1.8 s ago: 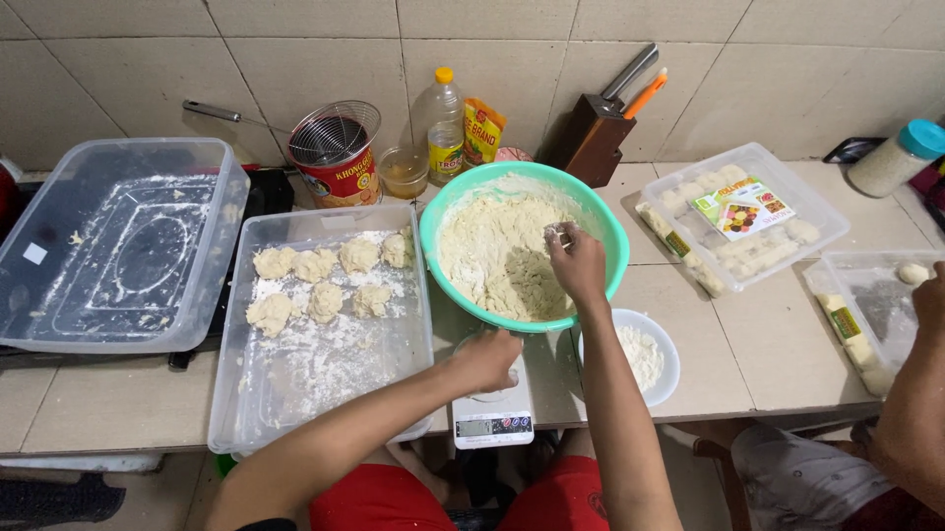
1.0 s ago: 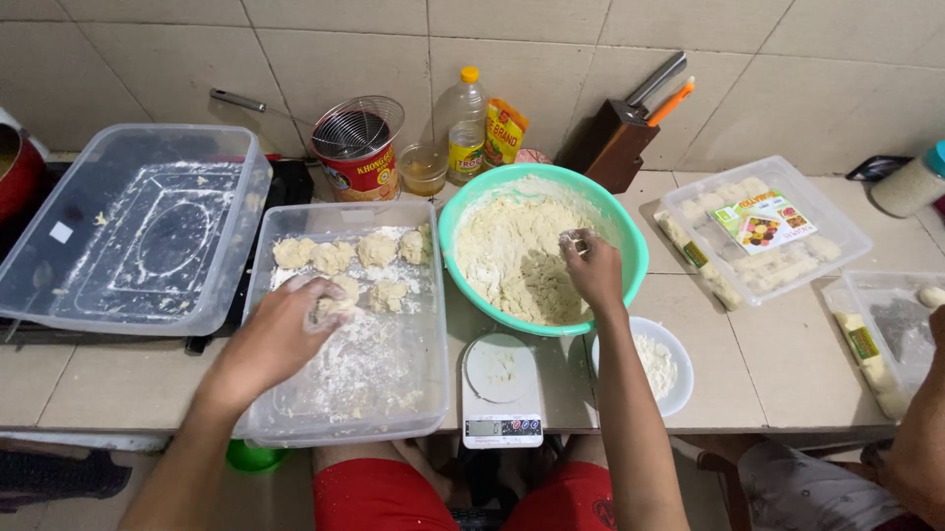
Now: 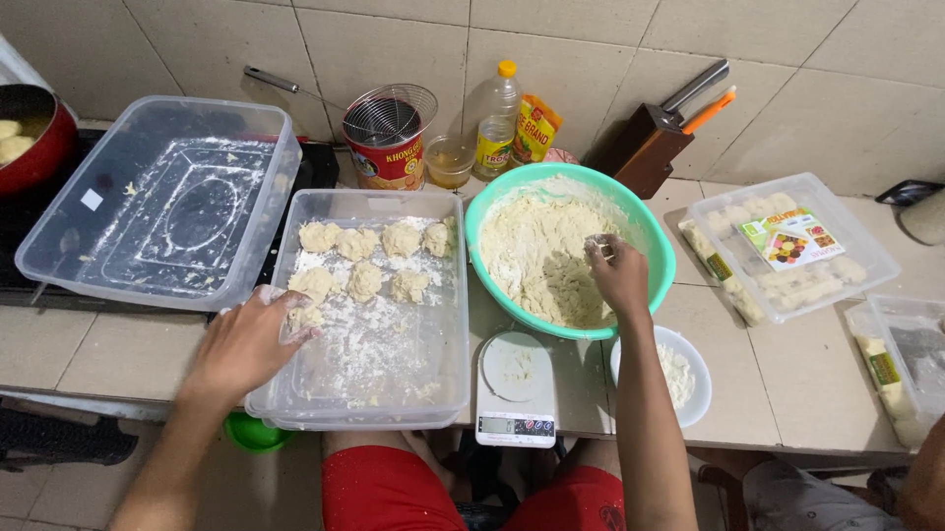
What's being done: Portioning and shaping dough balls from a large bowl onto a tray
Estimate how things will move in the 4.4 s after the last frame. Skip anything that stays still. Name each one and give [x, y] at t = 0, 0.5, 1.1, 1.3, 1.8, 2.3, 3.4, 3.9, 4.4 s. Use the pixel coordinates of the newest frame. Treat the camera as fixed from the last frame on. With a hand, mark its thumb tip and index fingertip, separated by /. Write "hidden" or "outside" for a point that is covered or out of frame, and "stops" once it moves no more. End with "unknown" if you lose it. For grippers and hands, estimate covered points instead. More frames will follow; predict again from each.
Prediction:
sticky dough ball: [304, 319] [300, 322] [302, 334] [302, 335] [300, 332] [315, 334] stops
left hand: [306, 331]/[303, 304] [297, 337]/[295, 308] [298, 339]/[290, 306] [293, 335]/[289, 303] [287, 327]/[282, 307] [297, 330]/[293, 299] [520, 291]/[522, 280] [546, 288]/[549, 274] [545, 285]/[543, 274]
right hand: [588, 249]/[592, 243] [589, 249]/[594, 242] [591, 244]/[597, 237] [591, 244]/[597, 238] [591, 245]/[594, 241] [592, 244]/[596, 239] [561, 298]/[571, 279] [564, 285]/[570, 275] [571, 287]/[569, 280]

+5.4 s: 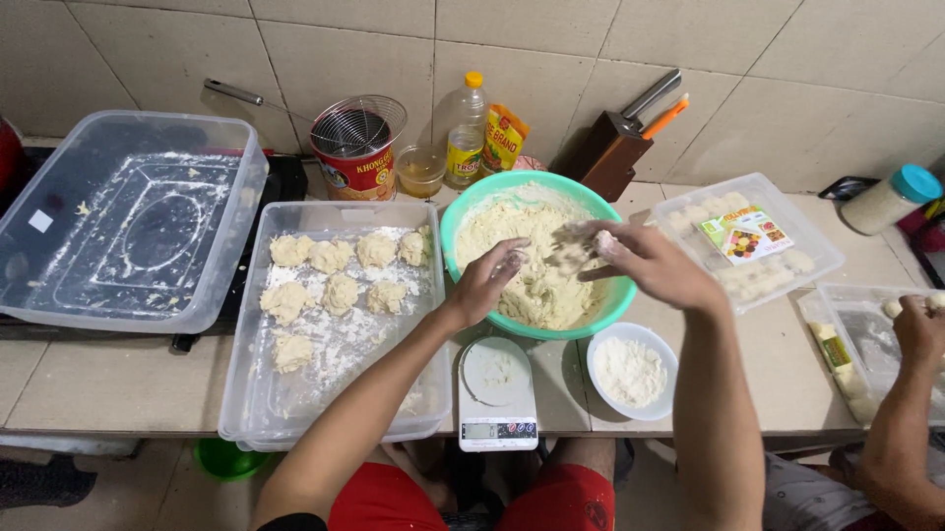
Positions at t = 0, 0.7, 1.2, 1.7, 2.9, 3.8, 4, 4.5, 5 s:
sticky dough ball: hidden hidden [508, 281] [509, 358] [505, 368] [499, 359] stops
left hand: [521, 257]/[529, 239] [526, 279]/[533, 262] [520, 280]/[527, 265] [521, 364]/[539, 341] [511, 358]/[498, 351] [532, 350]/[496, 345] [532, 349]/[496, 346] [533, 319]/[518, 316] [521, 291]/[520, 283]
right hand: [594, 240]/[570, 228] [585, 234]/[591, 201] [652, 228]/[649, 190] [571, 256]/[569, 239] [561, 267]/[561, 254] [561, 268]/[560, 255] [563, 267]/[562, 256] [564, 268]/[564, 256] [555, 289]/[561, 268]

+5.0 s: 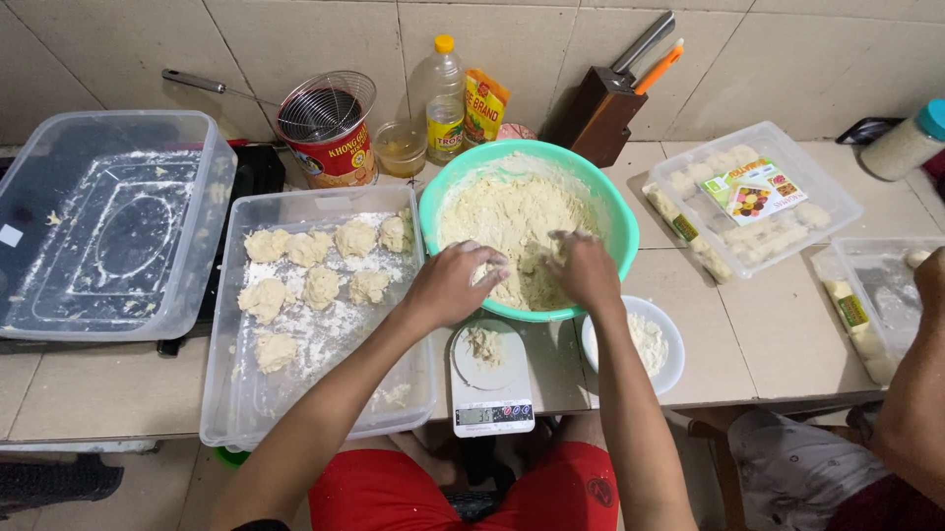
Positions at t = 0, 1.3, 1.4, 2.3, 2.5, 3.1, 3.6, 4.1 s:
right hand: [545, 266]/[550, 244] [569, 233]/[569, 228] [576, 228]/[581, 219] [494, 364]/[484, 336] [504, 362]/[486, 326] [503, 368]/[501, 337] [501, 365]/[488, 320] [507, 367]/[494, 329]

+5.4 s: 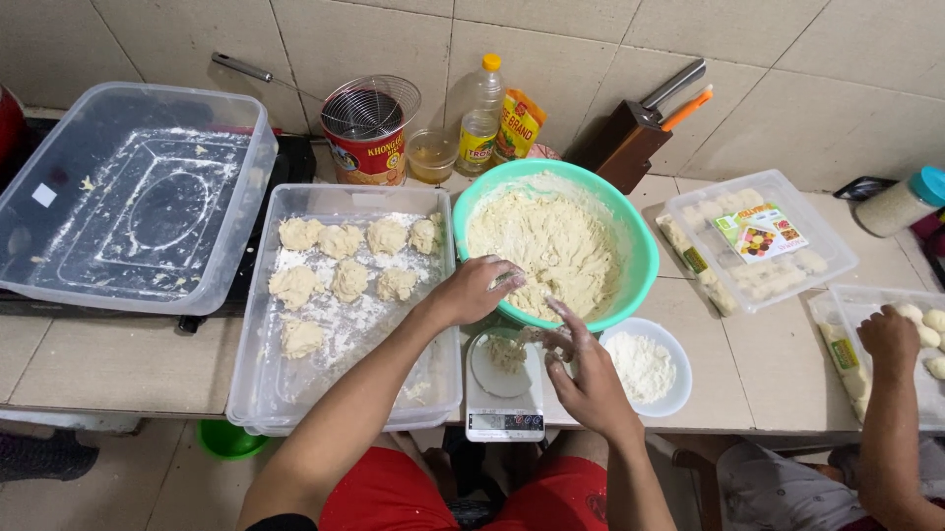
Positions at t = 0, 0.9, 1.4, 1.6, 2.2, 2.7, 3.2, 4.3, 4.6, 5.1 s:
right hand: [553, 361]/[553, 305] [559, 346]/[569, 298] [593, 323]/[617, 270] [601, 299]/[625, 248] [541, 382]/[539, 317] [526, 366]/[531, 329] [538, 371]/[544, 333] [564, 276]/[573, 252] [562, 282]/[557, 269] [562, 275]/[565, 265]

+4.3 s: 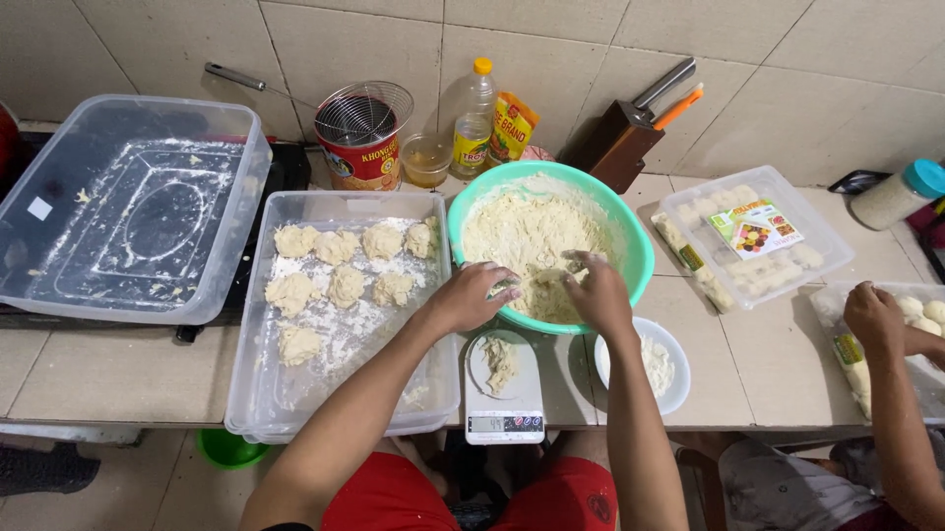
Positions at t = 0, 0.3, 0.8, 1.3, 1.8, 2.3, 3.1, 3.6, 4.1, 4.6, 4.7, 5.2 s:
small scrap of dough: hidden hidden hidden hidden hidden hidden hidden [542, 398] [564, 401] [572, 409] stops
left hand: [515, 289]/[515, 285] [515, 293]/[514, 285] [513, 291]/[512, 284] [514, 291]/[515, 284] [513, 292]/[511, 283] [518, 306]/[516, 292] [474, 367]/[483, 360] [470, 371]/[474, 367] [531, 348]/[521, 342] [523, 341]/[515, 330] [521, 343]/[516, 332] [509, 367]/[514, 340]
right hand: [559, 277]/[567, 253] [558, 283]/[552, 270] [558, 276]/[560, 266] [592, 278]/[577, 275] [524, 381]/[506, 359] [533, 387]/[516, 356] [531, 388]/[511, 357] [549, 391]/[535, 363] [575, 405]/[568, 376] [583, 408]/[579, 383] stops

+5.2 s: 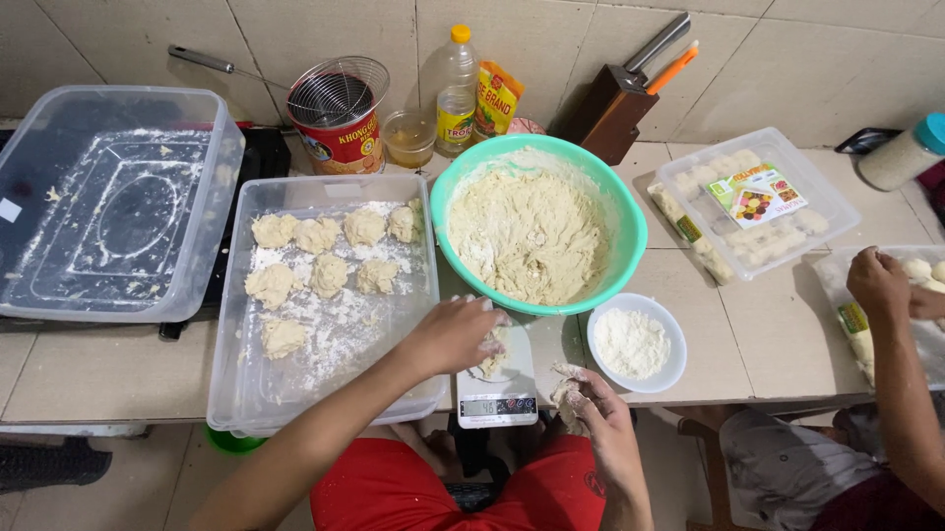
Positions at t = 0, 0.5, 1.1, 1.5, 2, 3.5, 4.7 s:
sticky dough ball: [492, 355] [491, 359] [487, 366] [492, 365] [497, 349] [393, 302] [351, 323]
small scrap of dough: [567, 395] [561, 402] [546, 397] [530, 394] [526, 398] [567, 404] [545, 405]
left hand: [498, 354]/[504, 326] [477, 390]/[513, 323] [474, 368]/[501, 337] [487, 373]/[503, 339] [501, 369]/[492, 351] [398, 324]/[411, 288] [331, 342]/[355, 304]
right hand: [573, 393]/[568, 369] [570, 398]/[565, 377] [557, 401]/[553, 376] [538, 395]/[531, 380] [528, 398]/[523, 381] [557, 420]/[587, 411] [551, 415]/[569, 409]

